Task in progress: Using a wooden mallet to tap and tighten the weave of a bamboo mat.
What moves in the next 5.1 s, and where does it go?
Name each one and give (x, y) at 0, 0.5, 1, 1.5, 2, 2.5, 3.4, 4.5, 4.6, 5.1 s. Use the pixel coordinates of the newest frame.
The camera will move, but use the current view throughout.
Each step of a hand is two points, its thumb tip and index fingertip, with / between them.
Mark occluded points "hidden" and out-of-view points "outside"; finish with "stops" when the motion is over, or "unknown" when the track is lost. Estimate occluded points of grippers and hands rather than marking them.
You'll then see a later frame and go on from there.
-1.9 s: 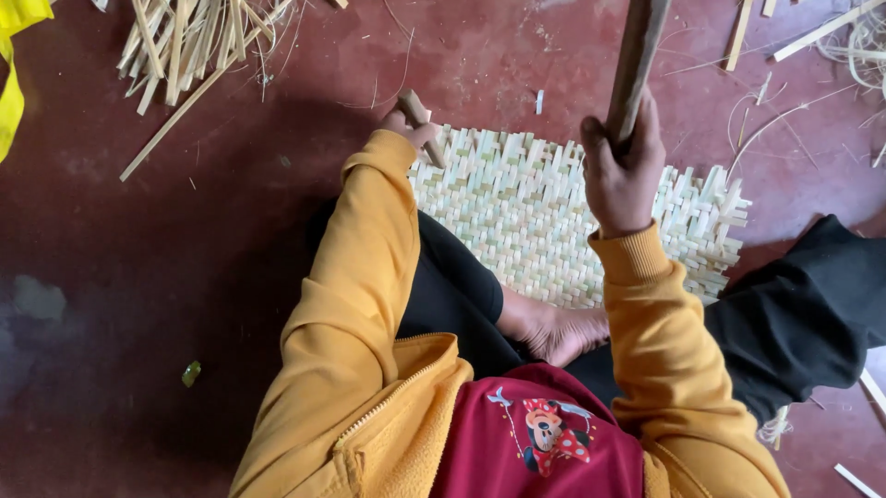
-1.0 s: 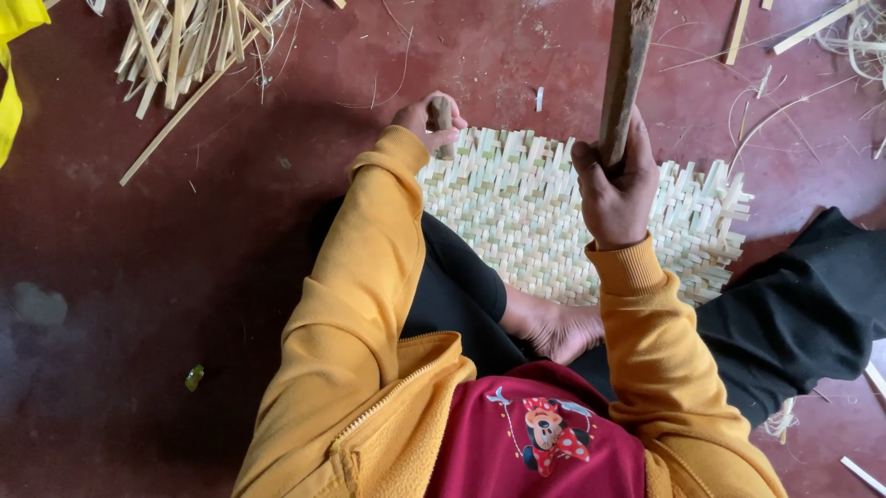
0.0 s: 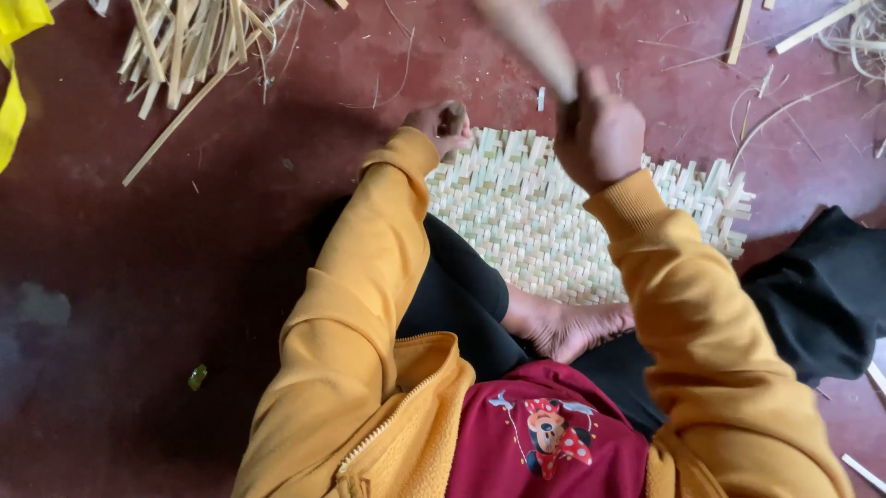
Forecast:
long wooden mallet: (543, 50) (487, 116) (620, 93) (688, 78) (528, 117) (524, 112) (770, 81) (726, 102) (746, 102) (759, 83)
short wooden peg: (450, 127) (448, 132) (473, 122) (481, 130) (480, 137) (476, 140) (517, 130) (539, 132) stops
left hand: (472, 145)/(464, 132) (469, 135)/(459, 129) (493, 130)/(478, 111) (495, 139)/(492, 126) (493, 143)/(487, 134) (489, 145)/(483, 136) (523, 142)/(525, 130) (556, 143)/(543, 135) (554, 143)/(546, 135) (548, 145)/(544, 136)
right hand: (561, 107)/(567, 73) (545, 167)/(549, 153) (603, 195)/(607, 182) (643, 147)/(654, 134) (592, 128)/(602, 128) (588, 135)/(597, 140) (718, 114)/(739, 105) (693, 188)/(705, 183) (707, 183)/(717, 178) (732, 156)/(742, 143)

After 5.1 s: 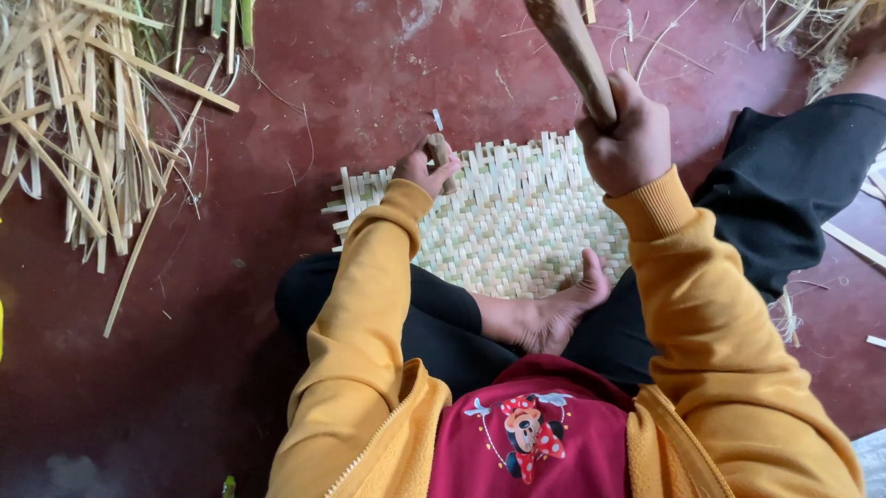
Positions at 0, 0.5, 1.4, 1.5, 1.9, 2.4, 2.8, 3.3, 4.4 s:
long wooden mallet: (577, 53) (473, 87) (632, 27) (656, 32) (504, 125) (540, 94) (681, 55) (602, 38) (695, 25)
short wooden peg: (443, 160) (441, 163) (464, 157) (466, 156) (472, 157) (464, 156) (491, 145) (489, 143) (504, 140)
left hand: (453, 166)/(445, 161) (453, 167)/(443, 162) (473, 159)/(468, 157) (477, 158)/(471, 156) (485, 161)/(479, 151) (475, 150)/(466, 154) (500, 147)/(495, 146) (503, 148)/(497, 145) (514, 140)/(508, 136)
right hand: (592, 121)/(590, 109) (550, 123)/(551, 120) (645, 80)/(643, 48) (653, 77)/(647, 18) (579, 128)/(583, 124) (597, 163)/(605, 150) (697, 125)/(699, 108) (626, 101)/(632, 58) (704, 63)/(706, 46)

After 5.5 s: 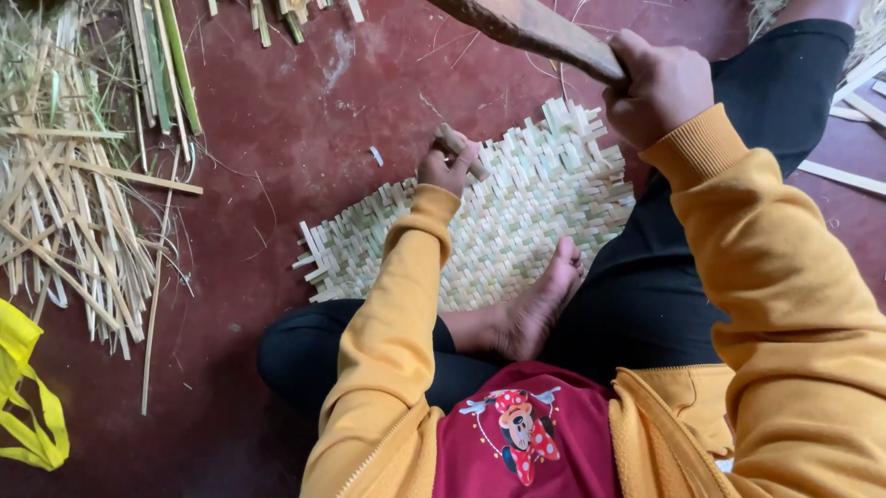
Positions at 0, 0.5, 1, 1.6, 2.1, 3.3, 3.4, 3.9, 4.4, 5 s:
long wooden mallet: (540, 30) (605, 20) (506, 68) (642, 39) (523, 74) (621, 34) (549, 113) outside (575, 59) (579, 85)
short wooden peg: (462, 152) (472, 150) (478, 149) (489, 157) (500, 145) (515, 140) (519, 147) (531, 141) (536, 133) (540, 143)
left hand: (471, 149)/(467, 149) (481, 150)/(476, 148) (494, 153)/(485, 149) (500, 156)/(491, 158) (511, 151)/(504, 143) (528, 143)/(520, 139) (531, 140)/(520, 139) (541, 143)/(532, 141) (548, 138)/(537, 132) (553, 145)/(541, 137)
right hand: (620, 81)/(611, 63) (619, 43)/(602, 14) (592, 111)/(594, 99) (668, 72)/(654, 41) (613, 113)/(620, 106) (652, 92)/(656, 82) (643, 117)/(649, 102) (718, 61)/(713, 41) (672, 85)/(686, 82) (674, 121)/(679, 109)

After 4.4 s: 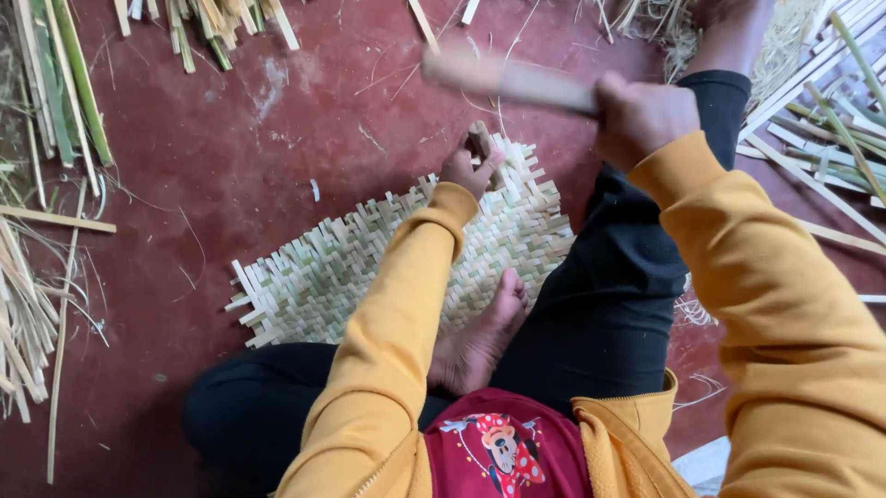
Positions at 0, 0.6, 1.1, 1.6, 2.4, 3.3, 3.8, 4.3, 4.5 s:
long wooden mallet: (519, 83) (524, 107) (630, 28) (515, 126) (523, 134) (637, 35) (495, 147) (607, 62) (616, 58)
short wooden peg: (486, 152) (490, 162) (485, 154) (489, 162) (491, 169) (468, 163) (468, 180) (446, 174) (449, 179)
left hand: (497, 157)/(487, 152) (502, 164)/(491, 157) (497, 160)/(487, 148) (501, 159)/(483, 151) (502, 168)/(495, 160) (480, 169)/(468, 164) (481, 173)/(460, 162) (457, 177)/(442, 176) (458, 181)/(444, 169)
right hand: (606, 108)/(618, 105) (610, 140)/(614, 129) (668, 91)/(662, 75) (600, 145)/(606, 124) (600, 152)/(606, 146) (628, 92)/(631, 75) (570, 165)/(580, 144) (637, 128)/(634, 113) (633, 105)/(633, 91)

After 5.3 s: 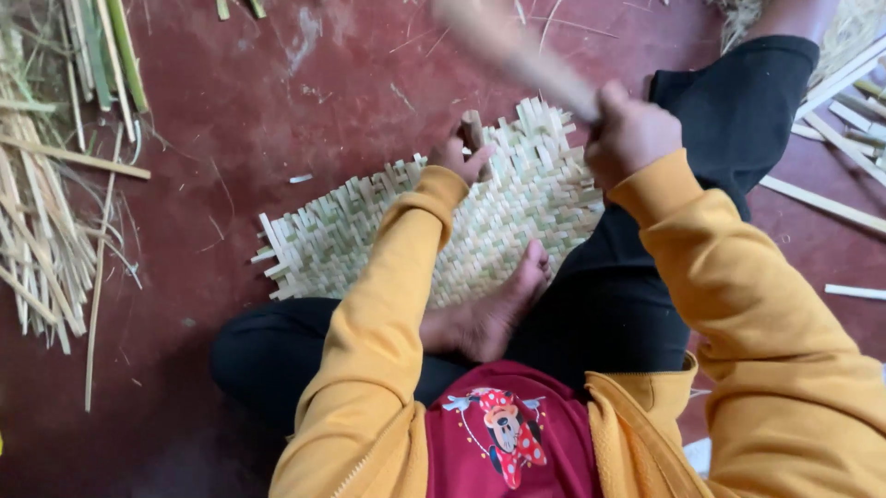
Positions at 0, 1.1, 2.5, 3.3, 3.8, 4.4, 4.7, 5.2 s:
long wooden mallet: (529, 62) (646, 38) (575, 63) (605, 105) (510, 211) (526, 154) (522, 154) (514, 159)
short wooden peg: (476, 142) (456, 157) (436, 163) (384, 176) (315, 209) (413, 173) stops
left hand: (489, 152)/(474, 142) (468, 162)/(453, 155) (448, 169)/(434, 162) (407, 176)/(394, 175) (312, 197)/(306, 196) (431, 178)/(412, 170) (442, 174)/(416, 163) (434, 185)/(413, 168)
right hand: (603, 134)/(604, 126) (616, 79)/(629, 68) (571, 102)/(572, 98) (574, 212)/(577, 202) (557, 226)/(568, 224) (553, 199)/(562, 198) (542, 200)/(559, 201) (540, 204)/(559, 205)

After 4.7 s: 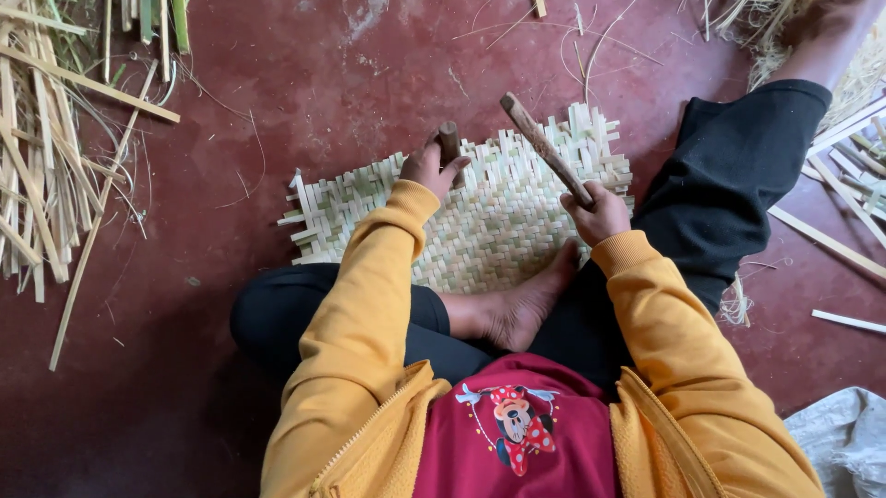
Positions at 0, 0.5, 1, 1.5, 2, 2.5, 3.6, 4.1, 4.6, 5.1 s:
long wooden mallet: (550, 155) (540, 159) (539, 154) (551, 138) (536, 95) (494, 98) (575, 81) (450, 139) (447, 149) (507, 187)
short wooden peg: (450, 151) (448, 153) (449, 154) (452, 153) (454, 157) (459, 150) (430, 159) (435, 168) (419, 168) (376, 160)
left hand: (472, 159)/(446, 146) (461, 169)/(443, 149) (463, 165)/(443, 145) (463, 166)/(446, 148) (464, 169)/(450, 147) (465, 171)/(458, 151) (443, 174)/(425, 158) (445, 179)/(435, 167) (433, 175)/(423, 172) (395, 165)/(375, 156)
right hand: (562, 202)/(576, 206) (558, 206)/(574, 210) (556, 204)/(573, 208) (558, 203)/(575, 204) (571, 159)/(595, 156) (575, 123)/(583, 121) (557, 160)/(566, 159) (522, 153)/(520, 143) (508, 194)/(515, 185) (544, 220)/(557, 215)

